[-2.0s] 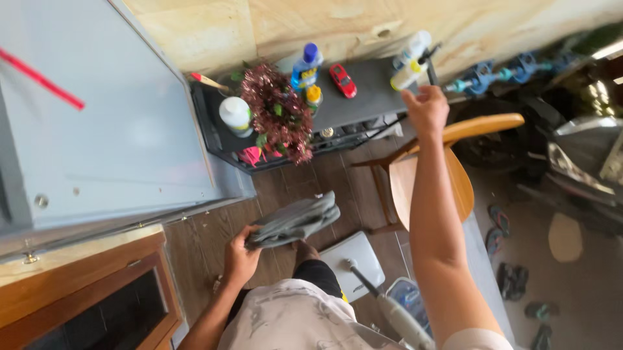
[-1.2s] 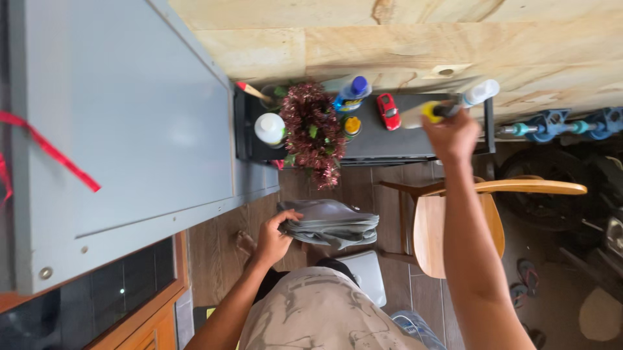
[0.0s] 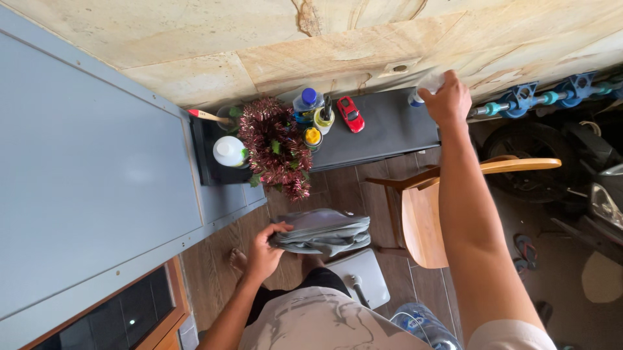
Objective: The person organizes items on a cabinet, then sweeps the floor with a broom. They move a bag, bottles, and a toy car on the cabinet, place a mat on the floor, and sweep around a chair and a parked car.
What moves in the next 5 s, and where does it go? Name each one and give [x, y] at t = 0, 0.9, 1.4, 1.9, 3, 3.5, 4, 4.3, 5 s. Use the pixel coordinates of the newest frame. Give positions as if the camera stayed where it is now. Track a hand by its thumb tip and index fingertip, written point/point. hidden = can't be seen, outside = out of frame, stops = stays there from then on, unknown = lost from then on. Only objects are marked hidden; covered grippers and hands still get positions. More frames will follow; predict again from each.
gray fabric bag: [322, 231] [337, 231] [324, 229] [317, 228] [311, 216] [318, 214] [325, 226] [320, 224] [315, 229]
yellow spray bottle with black trigger: [324, 118] [324, 118] [324, 118] [324, 118] [320, 119] [393, 115] [432, 94] [431, 93] [429, 98]
translucent white bottle: [426, 88] [335, 97] [334, 100] [334, 100] [334, 100] [334, 100] [334, 100] [334, 100] [329, 101]
left hand: [290, 242]/[286, 235] [302, 240]/[302, 231] [292, 244]/[290, 233] [286, 247]/[282, 234] [280, 236]/[275, 225] [285, 227]/[283, 213] [290, 238]/[290, 224] [288, 237]/[288, 223] [284, 244]/[282, 231]
right hand: [417, 92]/[439, 81] [340, 112]/[338, 85] [344, 129]/[364, 118] [351, 127]/[372, 119] [323, 116]/[349, 116] [426, 95]/[437, 103] [448, 79]/[456, 72] [453, 83]/[459, 68] [331, 108]/[332, 80]

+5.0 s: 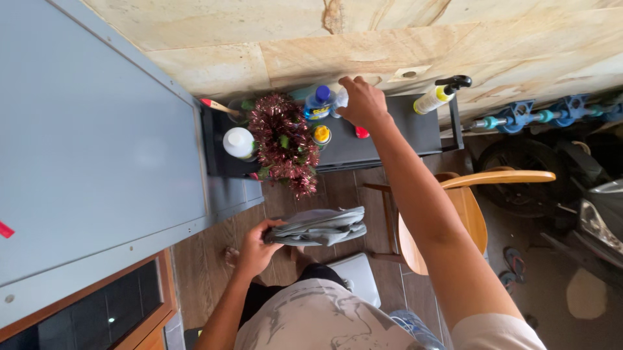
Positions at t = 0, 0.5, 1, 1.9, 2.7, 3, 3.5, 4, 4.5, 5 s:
gray fabric bag: [317, 227] [319, 232] [326, 238] [325, 229] [327, 233] [325, 233] [320, 230] [307, 230] stops
translucent white bottle: [340, 101] [417, 115] [441, 120] [449, 119] stops
blue cleaner bottle: [317, 103] [317, 103] [317, 103] [326, 103] [444, 140] [437, 140] [373, 102] [425, 113] [420, 119] [420, 118]
left hand: [285, 240]/[284, 226] [285, 245]/[286, 230] [295, 247]/[297, 233] [296, 239]/[294, 228] [294, 242]/[296, 229] [293, 244]/[294, 229] [288, 242]/[286, 227] [277, 244]/[274, 230] stops
right hand: [340, 109]/[343, 81] [417, 117]/[436, 101] [437, 121]/[457, 109] [333, 101]/[338, 84] [456, 142]/[460, 126] [450, 139]/[459, 126] [384, 92]/[403, 89] [435, 98]/[452, 98] [428, 105]/[445, 101] [471, 82]/[485, 69]

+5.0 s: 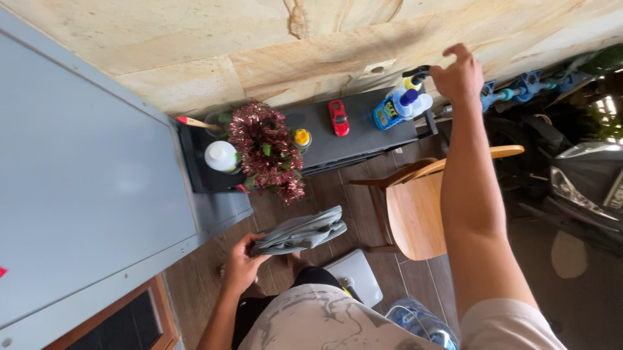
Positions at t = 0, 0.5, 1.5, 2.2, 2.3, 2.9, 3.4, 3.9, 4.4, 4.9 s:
spray can with yellow cap: [302, 139] [302, 139] [302, 139] [302, 139] [302, 139] [302, 139] [339, 132] [426, 129] stops
right hand: [435, 70]/[445, 56] [424, 64]/[429, 64] [433, 62]/[432, 54] [394, 105]/[416, 102] [398, 104]/[420, 100] [328, 142]/[338, 106] [332, 144]/[344, 123] [411, 133]/[435, 124] [406, 133]/[429, 123] [345, 129]/[365, 122]

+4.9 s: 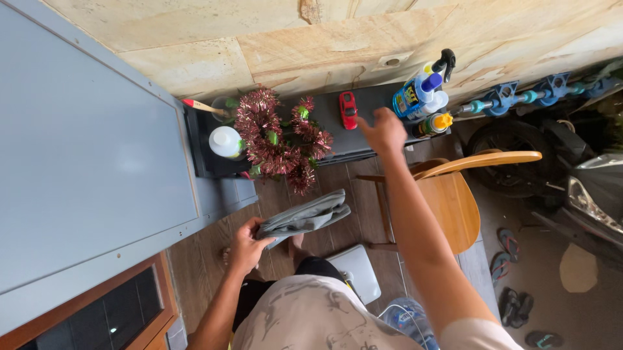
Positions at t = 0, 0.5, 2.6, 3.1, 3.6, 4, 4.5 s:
gray fabric bag: [304, 216] [301, 224] [301, 218] [293, 225] [284, 233] [314, 185] [295, 92]
red toy car: [349, 110] [369, 107] [376, 115] stops
plant wrapped in red tinsel: [278, 139] [278, 139] outside hidden hidden hidden hidden
left hand: [275, 238]/[270, 226] [270, 249]/[263, 237] [250, 254]/[241, 236] [200, 269]/[194, 260] [218, 284]/[210, 273] [271, 215]/[264, 197] [245, 193]/[229, 174]
right hand: [355, 120]/[377, 114] [361, 115]/[380, 111] outside unknown

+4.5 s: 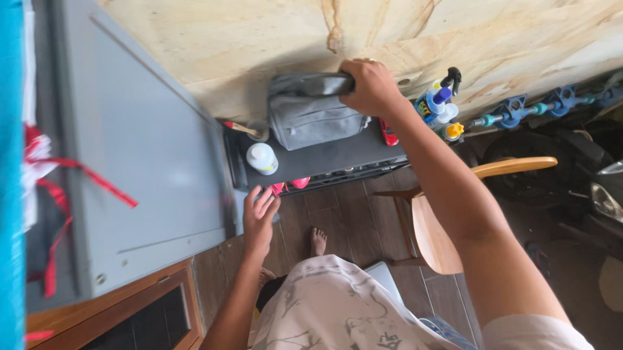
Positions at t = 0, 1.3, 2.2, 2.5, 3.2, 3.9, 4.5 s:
fan power cord with plug: hidden hidden hidden hidden outside outside [369, 254]
left hand: [276, 201]/[260, 186] [281, 226]/[278, 210] [291, 236]/[290, 224] [310, 243]/[311, 230] [343, 345]/[344, 349] outside [380, 270]/[389, 273]
right hand: [344, 97]/[344, 76] [358, 82]/[359, 66] [378, 127]/[392, 119] [357, 273]/[362, 270] outside outside outside/[425, 349]

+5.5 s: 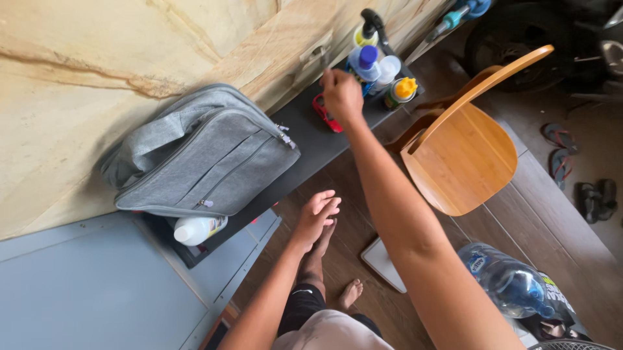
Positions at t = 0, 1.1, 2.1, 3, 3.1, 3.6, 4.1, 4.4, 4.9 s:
white standing fan: [385, 264] [385, 264] [385, 264] outside outside outside outside outside outside
fan power cord with plug: [324, 58] [315, 60] [321, 101] stops
left hand: [334, 201]/[333, 193] [336, 222]/[339, 223] [330, 256]/[326, 251] outside outside [471, 338]/[467, 321] outside/[477, 329] outside/[438, 314] [354, 323]/[344, 289]
right hand: [326, 66]/[324, 82] [321, 58]/[319, 76] [352, 221]/[358, 213] outside outside outside outside outside outside

